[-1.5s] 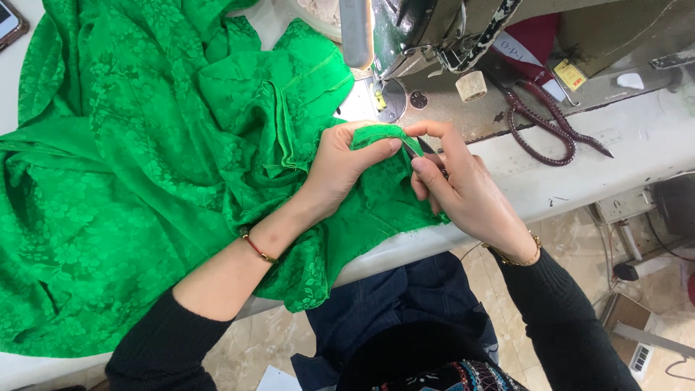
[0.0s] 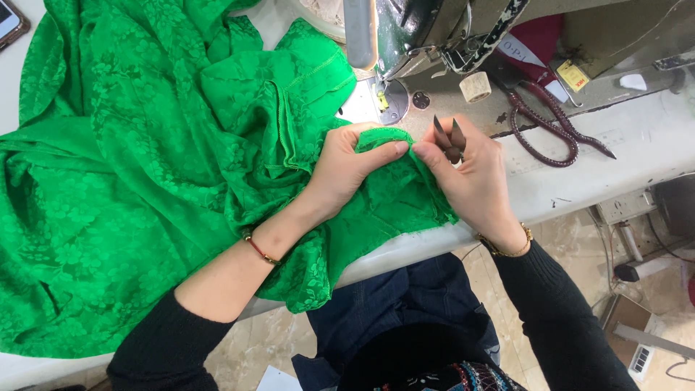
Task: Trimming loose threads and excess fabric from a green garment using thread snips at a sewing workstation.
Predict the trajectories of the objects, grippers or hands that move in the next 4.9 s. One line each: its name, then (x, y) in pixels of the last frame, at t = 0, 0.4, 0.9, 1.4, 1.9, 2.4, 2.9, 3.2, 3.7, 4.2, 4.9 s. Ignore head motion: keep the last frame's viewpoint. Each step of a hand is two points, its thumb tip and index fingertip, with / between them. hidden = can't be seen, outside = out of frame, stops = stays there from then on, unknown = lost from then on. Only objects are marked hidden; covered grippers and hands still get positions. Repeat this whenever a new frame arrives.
metal thread snips: (454, 151) (450, 151) (456, 148) (456, 146) (431, 164) (431, 160) (430, 160) (430, 160) (440, 160) (430, 160) (438, 157)
left hand: (403, 148)/(399, 146) (411, 148)/(399, 152) (417, 162)/(403, 164) (411, 152)/(405, 160) (407, 147)/(402, 151) (406, 145)/(404, 149) (408, 145)/(404, 151) (407, 145)/(401, 153) (411, 145)/(404, 154) (407, 143)/(405, 149) (407, 143)/(406, 147)
right hand: (410, 143)/(420, 147) (418, 141)/(428, 148) (430, 140)/(439, 142) (455, 142)/(450, 120) (425, 165)/(411, 137) (422, 161)/(410, 136) (421, 161)/(408, 136) (421, 160)/(408, 136) (432, 148)/(413, 137) (422, 157)/(407, 133) (429, 150)/(411, 133)

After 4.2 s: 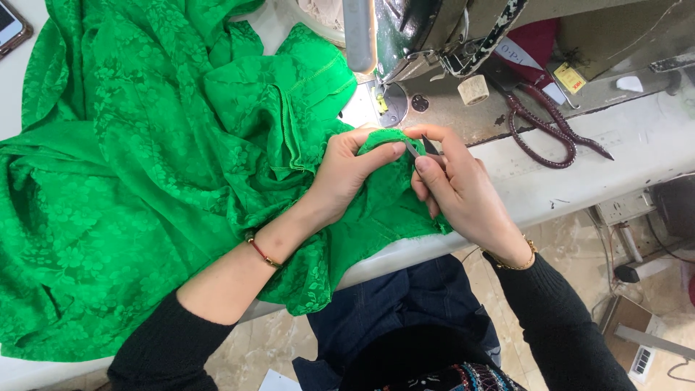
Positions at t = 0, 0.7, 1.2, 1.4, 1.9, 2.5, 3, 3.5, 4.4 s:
metal thread snips: (430, 161) (437, 158) (433, 160) (433, 160) (435, 161) (463, 148) (461, 150) (463, 147) (470, 154)
left hand: (407, 145)/(405, 150) (407, 145)/(406, 149) (405, 144)/(405, 144) (404, 143)/(404, 143) (405, 144)/(404, 145) (406, 144)/(404, 146) (416, 163)/(409, 168) (419, 165)/(411, 169) (412, 155)/(417, 153)
right hand: (422, 158)/(407, 135) (429, 151)/(410, 134) (424, 158)/(407, 134) (425, 157)/(408, 133) (429, 152)/(409, 138) (451, 136)/(433, 126) (416, 151)/(424, 149) (436, 140)/(436, 154) (437, 148)/(432, 154)

